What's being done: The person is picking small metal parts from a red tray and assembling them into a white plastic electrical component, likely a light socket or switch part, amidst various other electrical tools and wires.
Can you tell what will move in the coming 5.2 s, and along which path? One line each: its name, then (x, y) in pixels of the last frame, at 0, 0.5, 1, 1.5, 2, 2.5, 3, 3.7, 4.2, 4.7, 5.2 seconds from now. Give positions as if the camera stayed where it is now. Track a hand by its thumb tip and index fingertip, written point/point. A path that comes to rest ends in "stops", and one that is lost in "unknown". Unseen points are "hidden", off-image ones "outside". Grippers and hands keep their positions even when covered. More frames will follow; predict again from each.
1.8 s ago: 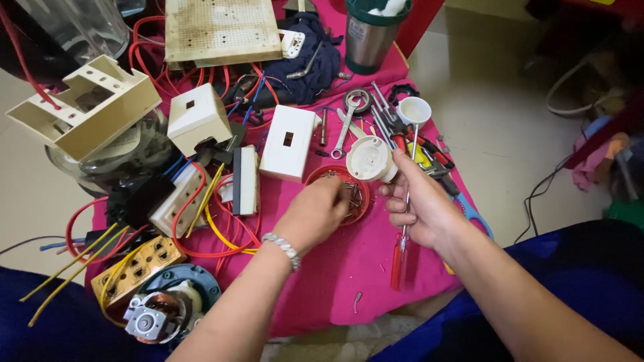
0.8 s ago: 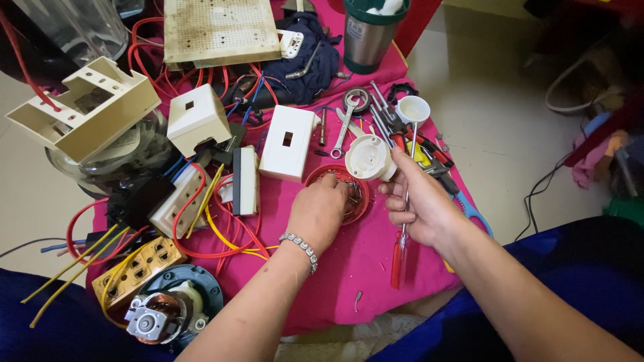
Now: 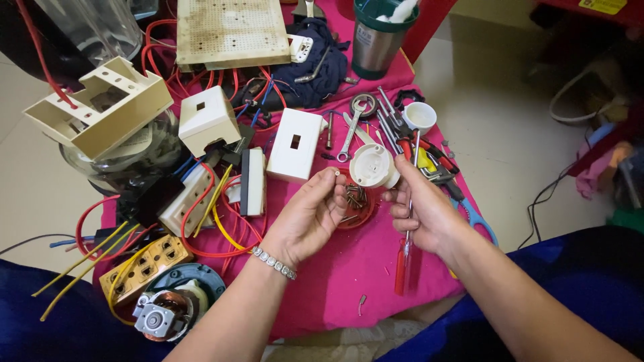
small metal screw: hidden hidden hidden hidden hidden (335, 168) (334, 165) (324, 167) (301, 182) stops
left hand: (330, 173)/(334, 171) (336, 200)/(334, 192) (325, 205)/(319, 205) (322, 198)/(321, 205) (342, 191)/(339, 194) (325, 172)/(332, 164) (322, 168)/(328, 160) (316, 161)/(325, 165) (296, 164)/(303, 187) (296, 181)/(303, 178) (299, 184)/(302, 180)
right hand: (396, 148)/(390, 181) (396, 148)/(389, 181) (397, 147)/(390, 179) (397, 147)/(389, 179) (397, 146)/(389, 178) (396, 147)/(389, 181) (394, 150)/(389, 183) (394, 149)/(388, 181) (394, 149)/(391, 182) (393, 150)/(387, 181) (381, 167)/(387, 177)

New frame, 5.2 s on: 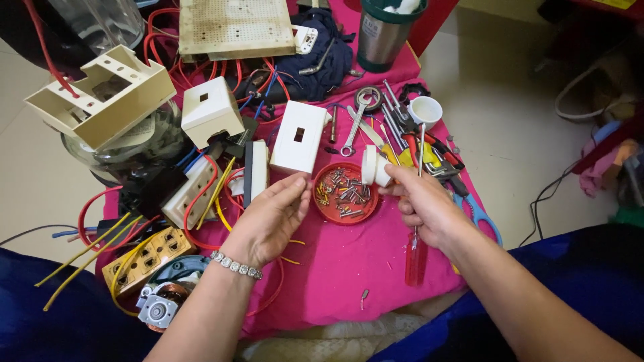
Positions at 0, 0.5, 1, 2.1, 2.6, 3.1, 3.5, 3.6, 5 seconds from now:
white plastic lamp holder: (376, 167) (364, 174) (309, 258) (269, 300) stops
long red-handled screwdriver: (418, 205) (415, 205) (386, 241) (411, 216) (383, 192) (373, 199) (371, 198) (371, 198) (408, 223)
left hand: (303, 179)/(305, 175) (304, 186)/(311, 185) (306, 210)/(309, 210) (297, 225)/(294, 225) (293, 226)/(293, 225) (290, 221)/(294, 210) (296, 225)/(297, 217) (297, 226)/(297, 218) (304, 221)/(308, 212)
right hand: (386, 163)/(391, 173) (376, 169)/(378, 173) (341, 249)/(333, 216) (370, 222)/(366, 196) (362, 204)/(359, 200) (353, 208)/(355, 203) (352, 209)/(354, 205) (349, 210)/(352, 206) (356, 217)/(361, 205)

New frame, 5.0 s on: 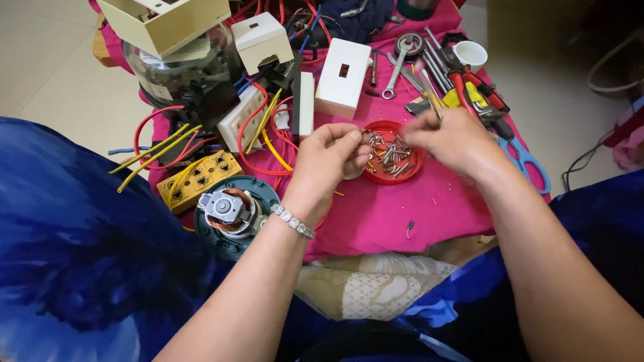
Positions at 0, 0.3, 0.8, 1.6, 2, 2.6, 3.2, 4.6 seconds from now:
long red-handled screwdriver: (455, 147) (436, 155) (431, 156) (435, 152) (433, 157) (429, 157) (431, 152) (417, 172)
left hand: (355, 133)/(356, 130) (352, 143)/(356, 139) (351, 138)/(354, 132) (366, 135)/(366, 131) (377, 137)/(378, 133) (374, 132)/(375, 142) (380, 144)/(379, 141) (372, 141)/(373, 135)
right hand: (402, 141)/(405, 133) (401, 170)/(399, 164) (393, 155)/(392, 155) (392, 138)/(388, 127) (392, 137)/(388, 128) (387, 139)/(386, 130) (385, 144)/(393, 139) (376, 145)/(381, 149)

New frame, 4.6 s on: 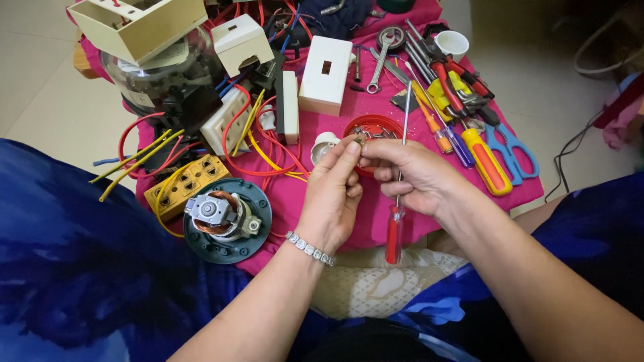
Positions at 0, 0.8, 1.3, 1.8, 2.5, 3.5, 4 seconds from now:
long red-handled screwdriver: (401, 171) (418, 140) (415, 143) (412, 145) (403, 152) (438, 157) (437, 156)
left hand: (355, 142)/(356, 137) (357, 136)/(357, 129) (353, 139)/(357, 135) (351, 145)/(356, 138) (350, 146)/(353, 141) (335, 138)/(336, 136) (342, 144)/(346, 139)
right hand: (358, 146)/(364, 149) (372, 138)/(371, 132) (369, 143)/(367, 140) (370, 146)/(367, 143) (368, 140)/(364, 145) (405, 159)/(404, 157) (398, 168)/(402, 160)

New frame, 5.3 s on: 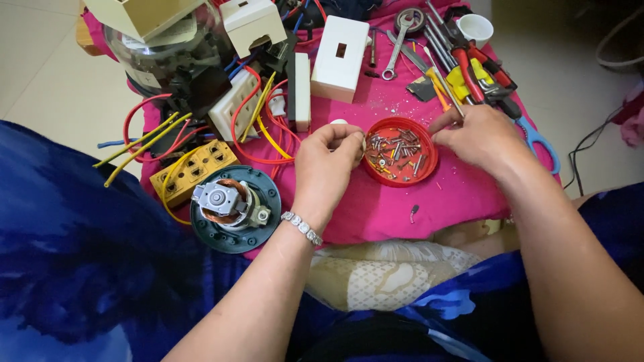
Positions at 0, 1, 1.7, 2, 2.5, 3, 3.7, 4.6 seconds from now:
long red-handled screwdriver: (473, 131) (465, 140) (447, 149) (472, 137) (425, 129) stops
left hand: (359, 140)/(362, 136) (373, 176)/(377, 177) stops
right hand: (436, 141)/(434, 131) (445, 141)/(425, 139) (427, 160)/(403, 158) (438, 119)/(442, 108) (436, 117)/(412, 114) (422, 137)/(393, 131) (427, 138)/(403, 129) (426, 135)/(403, 127)

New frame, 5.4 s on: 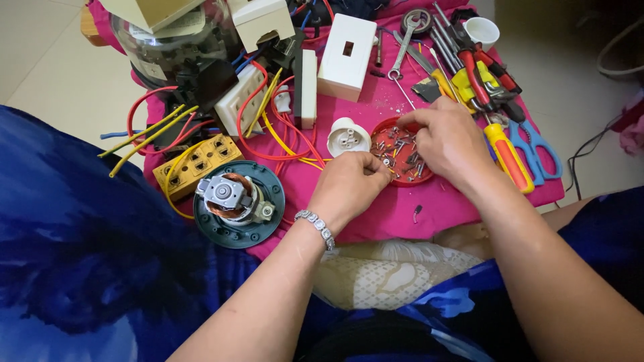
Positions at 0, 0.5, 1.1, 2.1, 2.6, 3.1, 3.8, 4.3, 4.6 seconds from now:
round red tray of screws: (402, 152) (402, 152) (402, 152) (402, 152) (402, 152) (412, 136) (405, 151) stops
left hand: (381, 178)/(384, 180) (381, 179)/(384, 180) (373, 173)/(374, 176) (367, 174)/(368, 177) stops
right hand: (427, 131)/(401, 125) (422, 146)/(392, 148) (428, 151)/(397, 149) (445, 153)/(406, 158) (429, 143)/(429, 130) (445, 125)/(440, 120) (438, 132)/(429, 123) (448, 144)/(427, 141) (446, 151)/(425, 153)

